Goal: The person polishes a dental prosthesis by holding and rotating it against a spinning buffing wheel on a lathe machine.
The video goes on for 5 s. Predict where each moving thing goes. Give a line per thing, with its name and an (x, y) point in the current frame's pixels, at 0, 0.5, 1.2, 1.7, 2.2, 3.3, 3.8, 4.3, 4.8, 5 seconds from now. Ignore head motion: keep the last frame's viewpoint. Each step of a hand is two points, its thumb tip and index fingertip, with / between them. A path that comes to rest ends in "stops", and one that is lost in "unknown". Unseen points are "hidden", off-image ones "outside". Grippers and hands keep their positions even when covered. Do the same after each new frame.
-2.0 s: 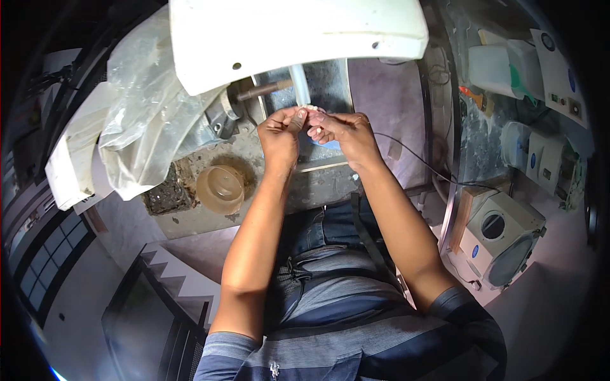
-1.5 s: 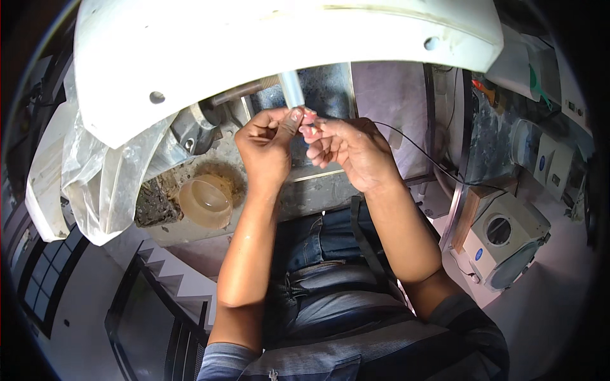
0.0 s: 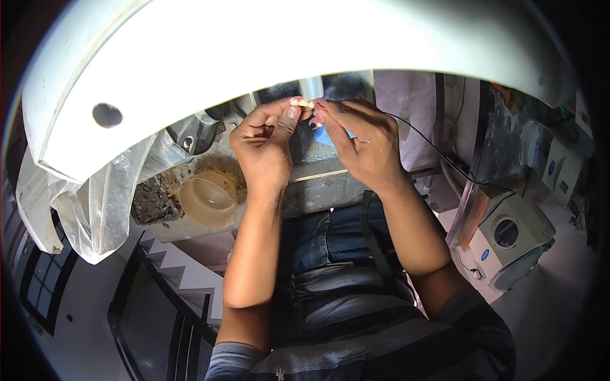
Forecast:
pink partial denture: (307, 108) (325, 110) (326, 115) (323, 117) (323, 116) (310, 104) (314, 104) (306, 103) (298, 99) (299, 99)
left hand: (295, 107)/(297, 99) (310, 109)/(312, 104) (310, 108)/(313, 104) (306, 112)/(309, 107) (309, 110)/(310, 107) (295, 112)/(300, 104) (301, 103)/(307, 98) (298, 94)/(306, 89) (289, 102)/(297, 94) (288, 98)/(296, 90)
right hand: (326, 116)/(322, 105) (339, 119)/(333, 107) (338, 121)/(324, 128) (345, 118)/(318, 119) (340, 120)/(319, 126) (333, 114)/(328, 101) (331, 111)/(328, 98) (325, 108)/(325, 95) (322, 108)/(319, 98) (320, 110)/(318, 100)

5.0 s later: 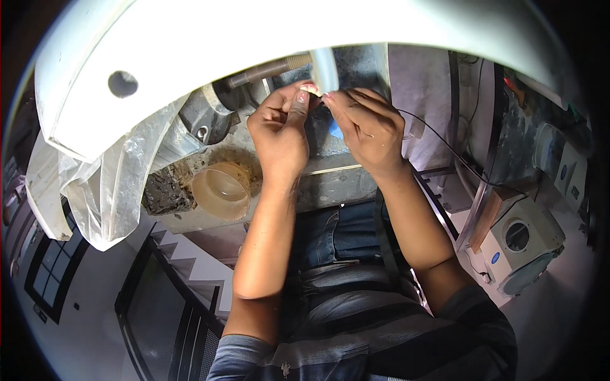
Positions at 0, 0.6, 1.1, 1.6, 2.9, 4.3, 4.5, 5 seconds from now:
pink partial denture: (314, 92) (338, 107) (338, 109) (332, 108) (319, 142) (323, 98) (332, 98) (327, 100)
blue polishing compound block: (335, 130) hidden hidden hidden (332, 107) (350, 129) stops
left hand: (303, 91)/(311, 84) (326, 98)/(333, 94) (323, 97)/(331, 98) (315, 102)/(321, 99) (307, 132)/(309, 126) (313, 102)/(316, 102) (317, 98)/(321, 96) (314, 100)/(317, 96)
right hand: (335, 104)/(333, 94) (341, 125)/(342, 110) (343, 123)/(341, 110) (336, 132)/(335, 113) (304, 124)/(350, 109) (341, 99)/(339, 94) stops

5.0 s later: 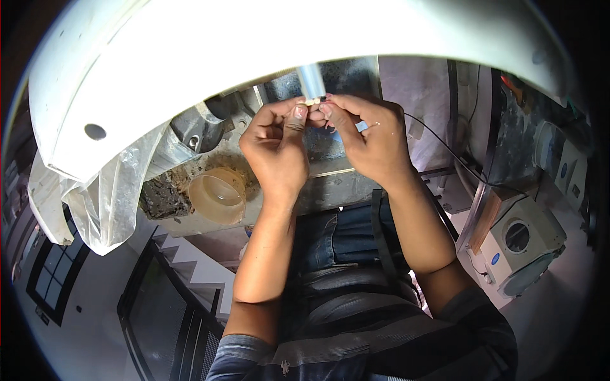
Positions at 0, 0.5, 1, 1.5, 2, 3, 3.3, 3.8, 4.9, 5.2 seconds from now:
pink partial denture: (317, 105) (307, 106) (315, 102) (315, 103) (295, 137) (313, 106) (313, 105) (320, 105) (320, 197) (319, 200)
blue polishing compound block: (339, 133) (339, 133) (339, 133) (339, 133) (339, 133) (339, 133) (339, 133) (339, 133) (339, 133) (325, 125)
left hand: (304, 105)/(308, 101) (293, 105)/(296, 101) (302, 97)/(306, 97) (306, 102)/(308, 101) (281, 143)/(279, 135) (303, 102)/(309, 102) (304, 109)/(310, 104) (313, 112)/(318, 105) (320, 204)/(317, 193) (311, 206)/(310, 202)
right hand: (333, 106)/(329, 99) (321, 107)/(319, 100) (329, 104)/(326, 95) (332, 103)/(328, 96) (314, 136)/(312, 119) (327, 102)/(326, 93) (331, 101)/(327, 93) (333, 97)/(333, 94) (331, 200)/(326, 189) (339, 142)/(338, 106)

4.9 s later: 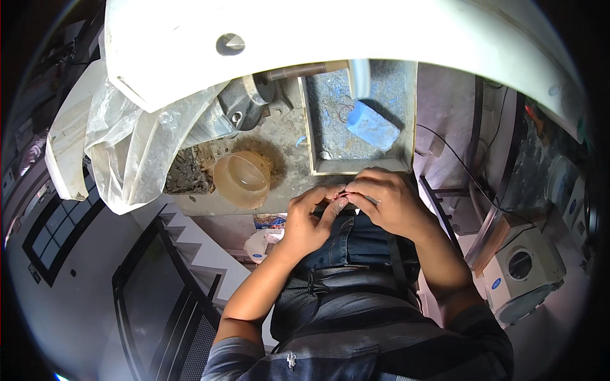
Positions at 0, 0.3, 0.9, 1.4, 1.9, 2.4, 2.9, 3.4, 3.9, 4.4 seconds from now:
pink partial denture: (342, 194) (341, 198) (335, 202) (330, 167) (366, 132) (358, 116) (349, 103) (346, 102) (350, 109) (357, 104)
blue polishing compound block: (373, 127) (363, 124) (414, 87) (356, 143) (363, 147) stops
left hand: (341, 201)/(340, 190) (332, 202)/(332, 198) (326, 209)/(326, 204) (327, 179)/(327, 163) (357, 138)/(360, 128) (348, 122)/(350, 118) (339, 92)/(344, 97) (336, 91)/(340, 93) (339, 103)/(344, 99) (346, 103)/(349, 100)
right hand: (353, 199)/(350, 187) (368, 145)/(373, 110) (408, 104)/(434, 73) (361, 155)/(368, 131) (374, 136)/(374, 123) (366, 122)/(362, 111) (361, 105)/(356, 100) (356, 106)/(353, 101) (360, 103)/(357, 100) (364, 102)/(361, 98)

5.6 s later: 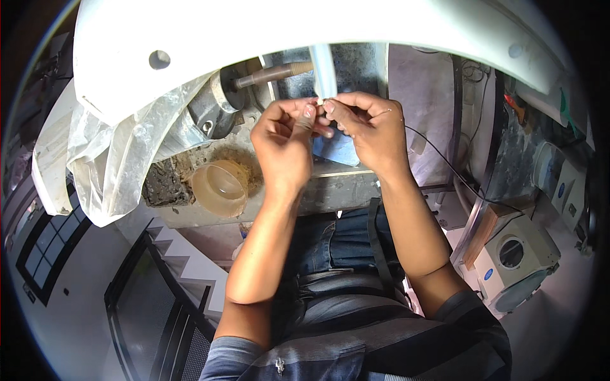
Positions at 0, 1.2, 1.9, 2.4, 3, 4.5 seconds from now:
pink partial denture: (322, 108) (319, 109) (309, 108) (316, 105) (318, 101) (317, 110)
left hand: (313, 105)/(317, 106) (309, 108)/(311, 105) (302, 96)/(307, 96) (305, 91)/(311, 92) (310, 93)/(313, 90) (306, 99)/(315, 104)

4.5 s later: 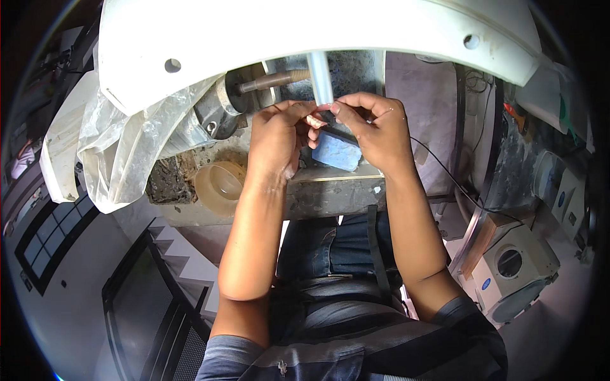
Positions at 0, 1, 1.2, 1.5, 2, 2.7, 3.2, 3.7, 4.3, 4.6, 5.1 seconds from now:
pink partial denture: (317, 115) (319, 117) (325, 124) (325, 122) (330, 130) (329, 127) (333, 128) (320, 115) (321, 108) (321, 107) (317, 125)
left hand: (307, 105)/(316, 109) (310, 105)/(317, 109) (317, 115)/(321, 111) (316, 123)/(316, 116) (320, 129)/(324, 121) (322, 129)/(315, 118) (324, 129)/(319, 119) (314, 119)/(317, 110) (309, 105)/(315, 102) (307, 107)/(313, 103) (316, 133)/(324, 117)
right hand: (334, 108)/(334, 105) (335, 106)/(333, 105) (336, 109)/(335, 106) (334, 113)/(332, 107) (335, 111)/(334, 107) (335, 113)/(332, 107) (335, 112)/(332, 109) (335, 113)/(332, 105) (332, 113)/(330, 107) (331, 116)/(329, 109) (332, 137)/(327, 127)

